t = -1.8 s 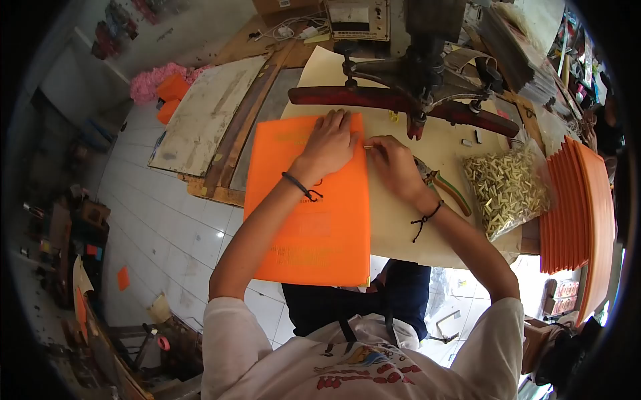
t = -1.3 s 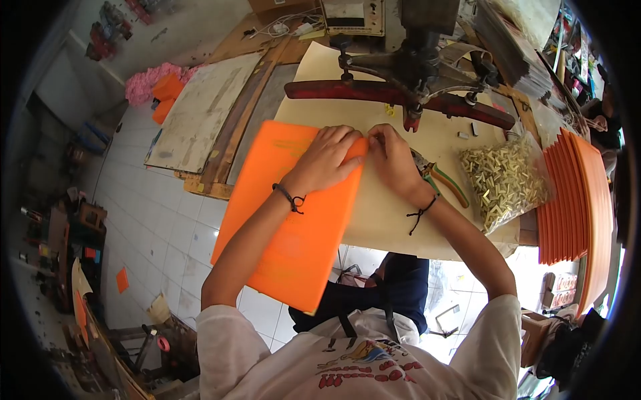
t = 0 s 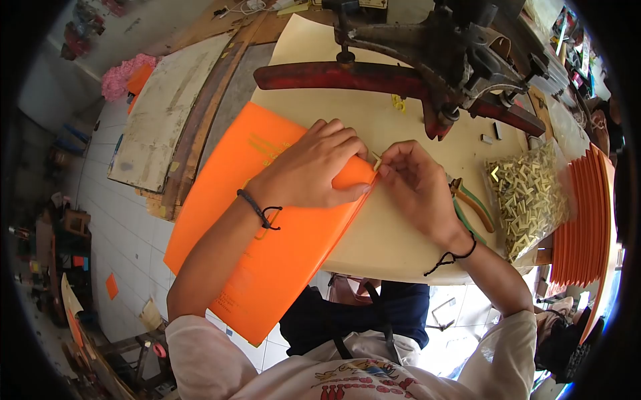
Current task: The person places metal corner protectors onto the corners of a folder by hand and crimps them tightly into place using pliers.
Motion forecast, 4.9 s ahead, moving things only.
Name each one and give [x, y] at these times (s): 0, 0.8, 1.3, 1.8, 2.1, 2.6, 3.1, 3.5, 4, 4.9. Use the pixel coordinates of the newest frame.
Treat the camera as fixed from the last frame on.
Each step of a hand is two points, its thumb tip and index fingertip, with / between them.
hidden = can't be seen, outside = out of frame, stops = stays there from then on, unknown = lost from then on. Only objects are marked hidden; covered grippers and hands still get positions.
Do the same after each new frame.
orange folder with gold print: [265, 218] [268, 223] [258, 226] [255, 225] [253, 227] [257, 229] [264, 225] [260, 225] [266, 236] [266, 222]
small gold metal corner protector: [377, 161] [370, 157] [371, 155] [369, 148] [374, 143] [378, 147] stops
left hand: [361, 188]/[360, 160] [362, 184]/[358, 157] [348, 149]/[333, 125] [341, 132]/[329, 121] [339, 133]/[331, 123] [350, 161]/[348, 144] [360, 163]/[351, 147] [361, 138]/[349, 145] [317, 40]/[289, 100] [366, 144]/[349, 147]
right hand: [386, 170]/[382, 158] [382, 163]/[377, 155] [381, 162]/[380, 152] [374, 158]/[377, 148] [377, 150]/[371, 146] [382, 155]/[375, 144] [389, 157]/[379, 145] [391, 151]/[384, 140] [385, 152]/[384, 150] [384, 156]/[381, 141]

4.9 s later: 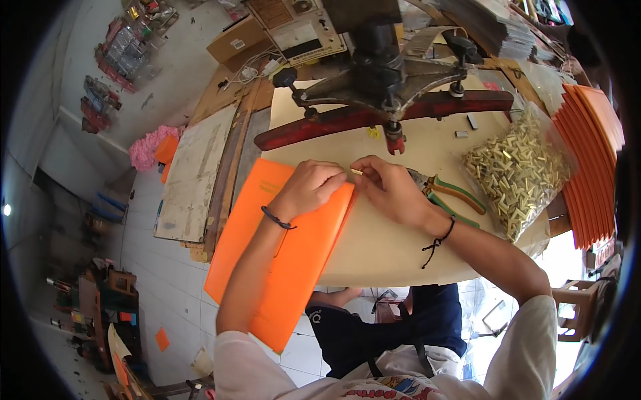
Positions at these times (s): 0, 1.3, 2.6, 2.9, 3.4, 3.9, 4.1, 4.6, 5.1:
orange folder with gold print: [278, 248] [283, 270] [303, 267] stops
left hand: [343, 174]/[333, 181] [324, 158]/[315, 176] [338, 166]/[338, 172] [336, 167]/[337, 172] [337, 176]/[336, 174] stops
right hand: [360, 180]/[357, 168] [359, 172]/[354, 167] [357, 167]/[354, 168] [356, 169]/[354, 166] [357, 170]/[353, 168] [357, 171]/[353, 168] [360, 169]/[355, 166] [358, 174]/[357, 170] [357, 167]/[356, 167]

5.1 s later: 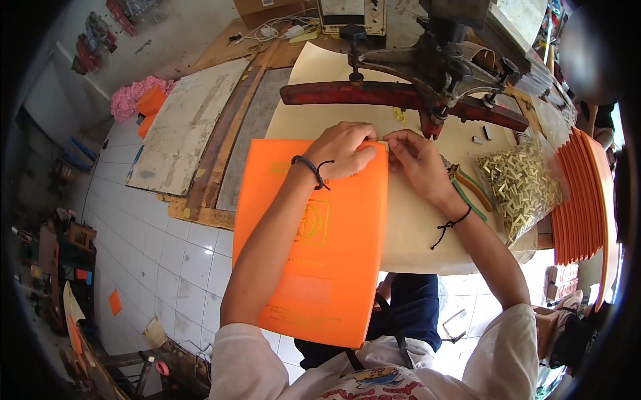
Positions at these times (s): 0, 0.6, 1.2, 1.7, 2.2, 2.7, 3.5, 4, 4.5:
small gold metal corner protector: [385, 142] [383, 146] [383, 147] [385, 148] [368, 128] stops
left hand: [372, 149]/[365, 144] [373, 151]/[367, 148] [374, 151]/[368, 149] [372, 145]/[369, 147] [357, 125]/[348, 133] [360, 127]/[349, 136] [361, 127]/[353, 135] stops
right hand: [390, 142]/[385, 143] [389, 147]/[383, 147] [390, 148]/[384, 147] [406, 168]/[394, 154] [402, 324]/[393, 317] [383, 335]/[391, 319] [381, 337]/[391, 321] [382, 341]/[393, 318] [385, 336]/[391, 312]

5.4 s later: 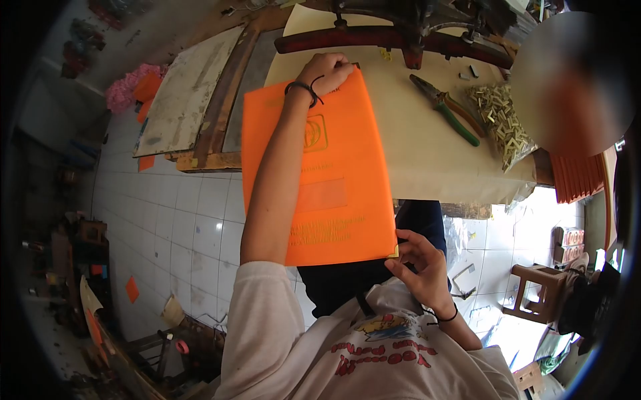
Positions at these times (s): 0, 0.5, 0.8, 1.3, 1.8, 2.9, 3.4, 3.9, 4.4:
orange folder with gold print: [317, 164] [315, 161] [313, 161] [310, 159] [308, 157] [313, 153] [313, 152] [305, 158] [290, 137]
left hand: [349, 65]/[344, 74] [346, 66]/[344, 70] [346, 68]/[344, 70] [333, 72]/[324, 55] [189, 393]/[179, 398] [303, 303]/[298, 293] [366, 260]/[366, 243] [312, 243]/[324, 222] [268, 212]/[278, 198]
right hand: [389, 262]/[396, 234] [384, 119]/[381, 96] [361, 80]/[360, 65] [355, 87]/[358, 66] [361, 98]/[358, 75] [351, 117]/[346, 98] [352, 116]/[346, 98] [349, 115]/[343, 97] [347, 121]/[343, 99]

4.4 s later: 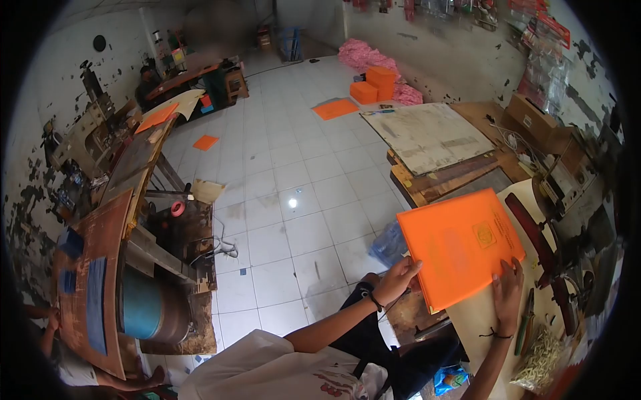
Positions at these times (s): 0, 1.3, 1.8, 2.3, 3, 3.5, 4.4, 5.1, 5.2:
orange folder with gold print: [463, 246] [459, 221] [459, 221] [459, 221] hidden hidden hidden hidden hidden
orange folder with gold print and metal corners: [157, 116] [157, 116] [157, 116] [157, 116] [157, 116] [157, 116] [157, 115] [148, 83] [146, 78]
left hand: [419, 264]/[426, 264] [337, 289]/[328, 293] unknown

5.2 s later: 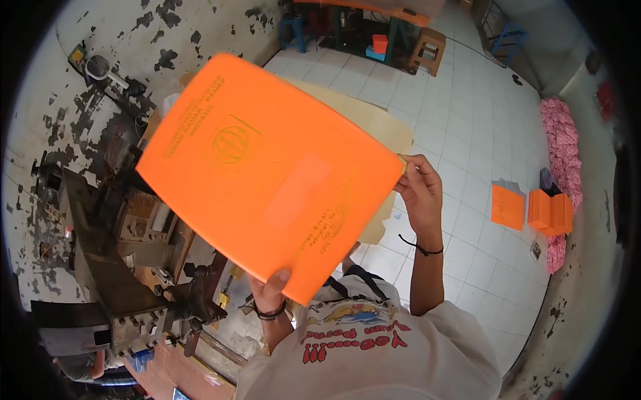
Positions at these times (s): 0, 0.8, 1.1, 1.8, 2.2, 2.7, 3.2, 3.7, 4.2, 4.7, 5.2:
orange folder with gold print and metal corners: [268, 175] [269, 189] [221, 187] [207, 231] [213, 240] [244, 217] [324, 240] [305, 252] [306, 272] [303, 248] [318, 264]
left hand: [283, 273]/[263, 240] [264, 318]/[244, 267] [263, 324]/[243, 286] [255, 305]/[240, 268] [265, 290]/[253, 255] [283, 266]/[273, 238] [311, 265]/[310, 247] [300, 262]/[299, 247] [292, 256]/[291, 248] [295, 265]/[289, 248] [280, 261]/[278, 247]
right hand: [412, 163]/[395, 159] [465, 226]/[450, 208] [453, 245]/[444, 225] [440, 280]/[433, 271] [433, 274]/[427, 268] [414, 248]/[416, 241] [436, 245]/[451, 223] [423, 253]/[439, 234] [420, 272]/[435, 246] [409, 238]/[425, 223] [427, 241]/[432, 217]

